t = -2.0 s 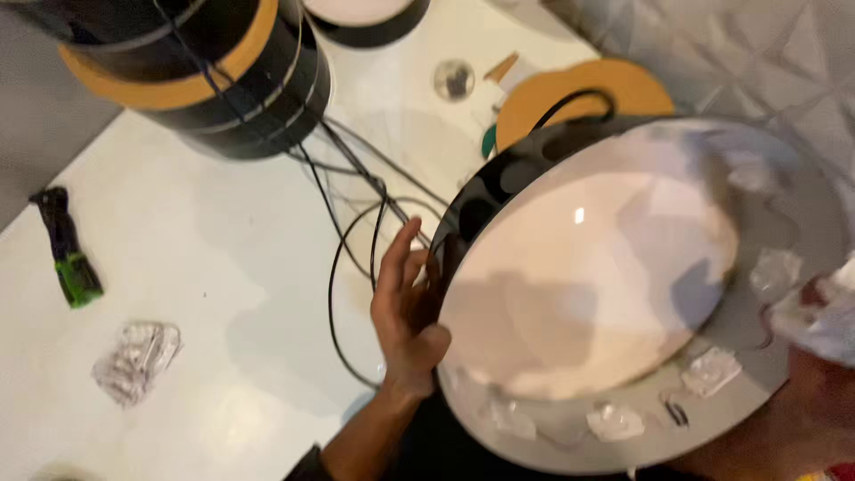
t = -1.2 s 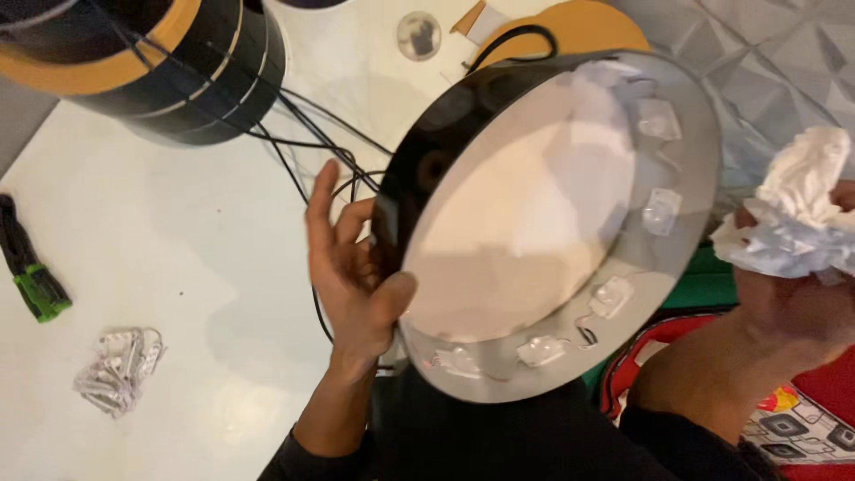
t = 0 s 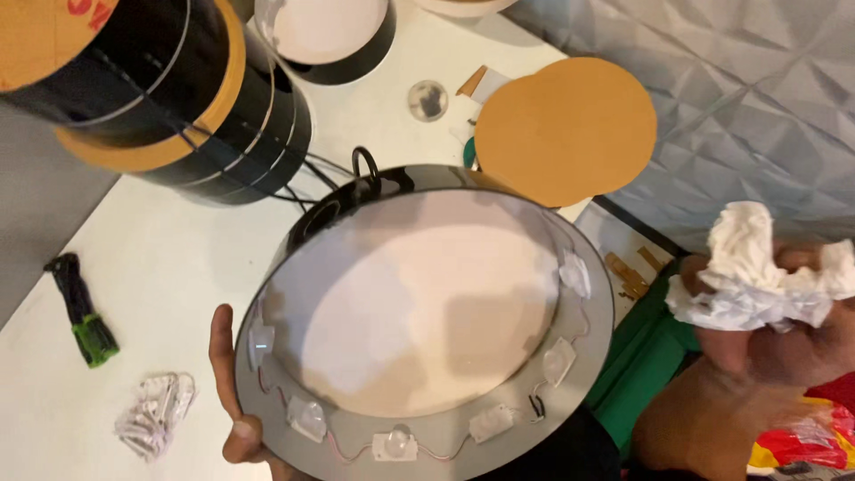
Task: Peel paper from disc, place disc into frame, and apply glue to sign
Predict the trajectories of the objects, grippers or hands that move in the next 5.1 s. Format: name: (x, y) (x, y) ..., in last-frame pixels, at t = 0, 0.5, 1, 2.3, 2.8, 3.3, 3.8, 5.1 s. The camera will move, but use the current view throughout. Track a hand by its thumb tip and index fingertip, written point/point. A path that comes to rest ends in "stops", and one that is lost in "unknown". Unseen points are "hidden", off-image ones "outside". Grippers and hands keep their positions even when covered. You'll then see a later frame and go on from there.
round black lamp frame with LED modules: (422, 327) (392, 313) (370, 303) (348, 398) (370, 376) (369, 375) (374, 372) (375, 369)
crumpled white tissue: (751, 278) hidden hidden (359, 252) (461, 224) (474, 213) stops

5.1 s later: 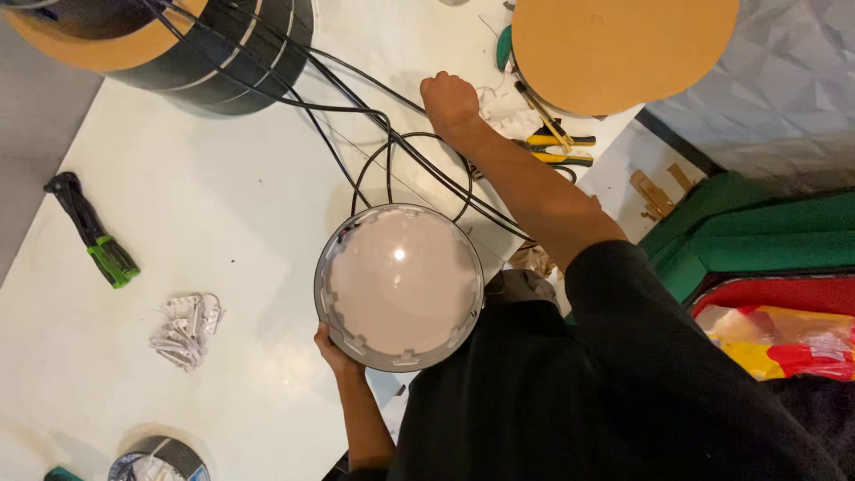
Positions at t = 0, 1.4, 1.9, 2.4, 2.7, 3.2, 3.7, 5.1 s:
round black lamp frame with LED modules: (398, 287) (381, 261) (386, 244) (391, 246) (433, 190) stops
white acrylic disc with brown backing paper: (623, 33) (616, 20) (640, 14) (746, 10) (598, 161) (357, 432) (401, 431) (647, 480)
small thin metal cutter blade: (505, 186) (505, 186) (505, 186) (505, 186) (505, 186) (505, 186) (509, 188) (631, 291)
left hand: (325, 325)/(337, 306) (326, 310)/(330, 293) (336, 296)/(335, 271) (333, 301)/(345, 281) (351, 299)/(310, 287) (331, 423)/(351, 417) (371, 435)/(377, 427) (460, 330)/(456, 344)
right hand: (449, 113)/(435, 95) (645, 107)/(644, 108) (712, 68)/(722, 64) outside (812, 202)/(795, 170) (567, 225)/(555, 220) (512, 192)/(514, 187) (657, 300)/(646, 285)

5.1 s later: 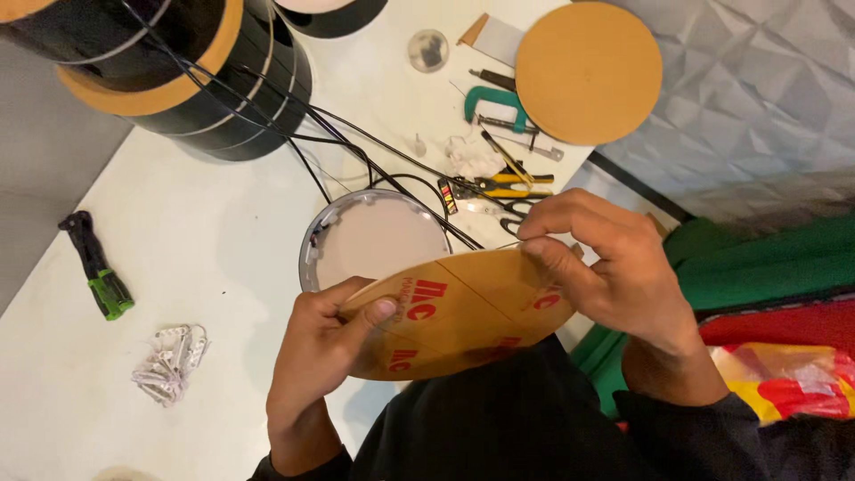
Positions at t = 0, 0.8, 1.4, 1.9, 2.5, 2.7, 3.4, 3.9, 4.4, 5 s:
white acrylic disc with brown backing paper: (454, 314) (507, 301) (554, 300) (548, 309) (545, 304) (544, 303) (546, 303) (545, 304) (541, 307) (532, 312)
small thin metal cutter blade: (514, 244) (646, 161) (629, 229) (622, 234) (600, 229) (597, 227) (598, 227) (595, 227) (592, 230) (580, 233)
left hand: (390, 300)/(388, 317) (470, 261)/(513, 200) (521, 240)/(573, 195) (519, 252)/(570, 210) (524, 251)/(569, 211) (522, 250)/(567, 209) (522, 247)/(565, 210) (525, 248)/(565, 209) (523, 249)/(563, 213) (511, 252)/(554, 219)
right hand: (527, 244)/(522, 236) (681, 176)/(681, 170) (691, 224)/(659, 221) (649, 228)/(638, 233) (647, 235)/(632, 227) (644, 231)/(629, 226) (640, 233)/(631, 224) (638, 231)/(629, 224) (636, 232)/(623, 224) (626, 234)/(607, 227)

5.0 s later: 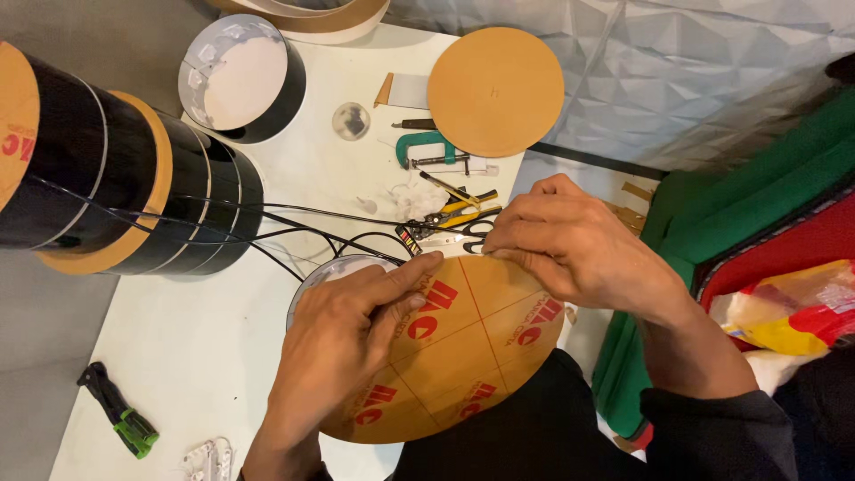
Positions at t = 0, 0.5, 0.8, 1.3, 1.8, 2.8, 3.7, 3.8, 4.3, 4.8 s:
white acrylic disc with brown backing paper: (441, 347) (442, 346) (440, 348) (439, 346) (437, 341) (414, 347) (437, 334) (432, 335) (456, 330) (427, 317)
small thin metal cutter blade: (486, 253) (483, 248) (478, 252) (471, 247) (468, 266) (463, 300) (470, 385) (474, 372) hidden hidden
left hand: (407, 299)/(435, 257) (412, 296)/(434, 252) (412, 296)/(433, 254) (407, 292)/(430, 249) (406, 287)/(423, 244) (392, 281)/(407, 237) (360, 311)/(403, 277) (372, 318)/(398, 283) (437, 364)/(438, 355) (425, 385)/(431, 381)
right hand: (499, 249)/(484, 248) (497, 248)/(487, 246) (500, 244)/(480, 249) (487, 248)/(474, 241) (480, 242)/(468, 232) (444, 252)/(449, 251) (433, 363)/(425, 361) (428, 360)/(425, 351) (373, 334)/(376, 314) (364, 336)/(376, 337)

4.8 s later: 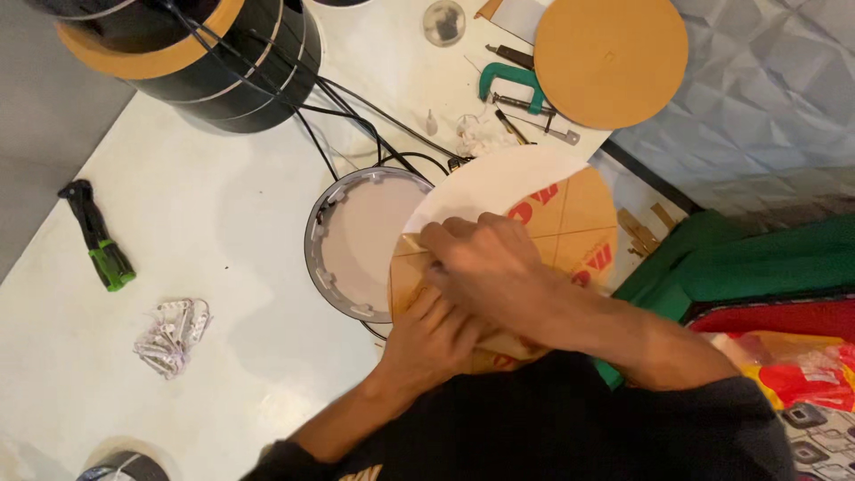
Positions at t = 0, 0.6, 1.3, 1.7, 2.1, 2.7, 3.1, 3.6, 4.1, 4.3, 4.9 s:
white acrylic disc with brown backing paper: (504, 258) (481, 278) (442, 338) (420, 344) (400, 322) (424, 309) (425, 308) (436, 307) (435, 306) (420, 309) (415, 310)
small thin metal cutter blade: hidden (513, 298) (612, 183) (496, 208) hidden hidden hidden hidden hidden hidden hidden
left hand: (474, 323)/(476, 321) (417, 275)/(399, 252) (335, 357)/(405, 342) (340, 378)/(387, 353) (375, 277)/(407, 266) (406, 246)/(436, 216) (400, 223)/(404, 202) (396, 226)/(328, 256) (378, 220)/(386, 242) (357, 224)/(377, 226) (367, 214)/(378, 248)
right hand: (434, 253)/(447, 258) (486, 304)/(484, 305) (592, 194)/(598, 186) (517, 215)/(501, 191) (412, 324)/(421, 222) (439, 255)/(430, 263) (429, 322)/(437, 319) (459, 365)/(467, 378) (404, 205)/(402, 193) (378, 208)/(379, 209) (418, 189)/(407, 192)

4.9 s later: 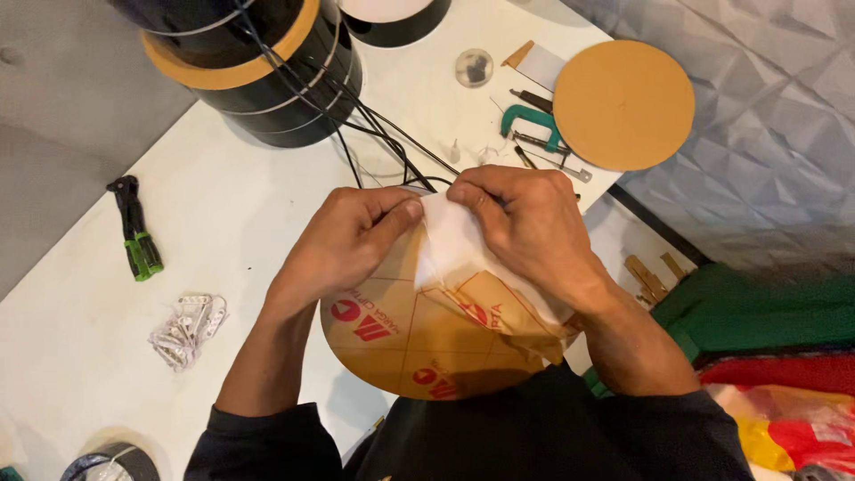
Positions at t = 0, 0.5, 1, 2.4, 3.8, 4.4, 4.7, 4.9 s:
white acrylic disc with brown backing paper: (445, 294) (459, 297) (458, 290) (486, 293) (507, 275) (529, 285) (528, 285) (505, 268)
left hand: (411, 207)/(416, 237) (428, 214)/(444, 198) (413, 198)/(423, 203) (448, 209)/(462, 214) (476, 222)/(508, 197) (475, 270)/(491, 254) (461, 257)/(467, 258) (443, 217)/(449, 213)
right hand: (459, 186)/(448, 189) (466, 194)/(459, 195) (461, 180)/(453, 181) (522, 188)/(517, 190) (514, 188)/(506, 183) (543, 214)/(537, 210) (483, 250)/(501, 203) (469, 230)/(461, 222)

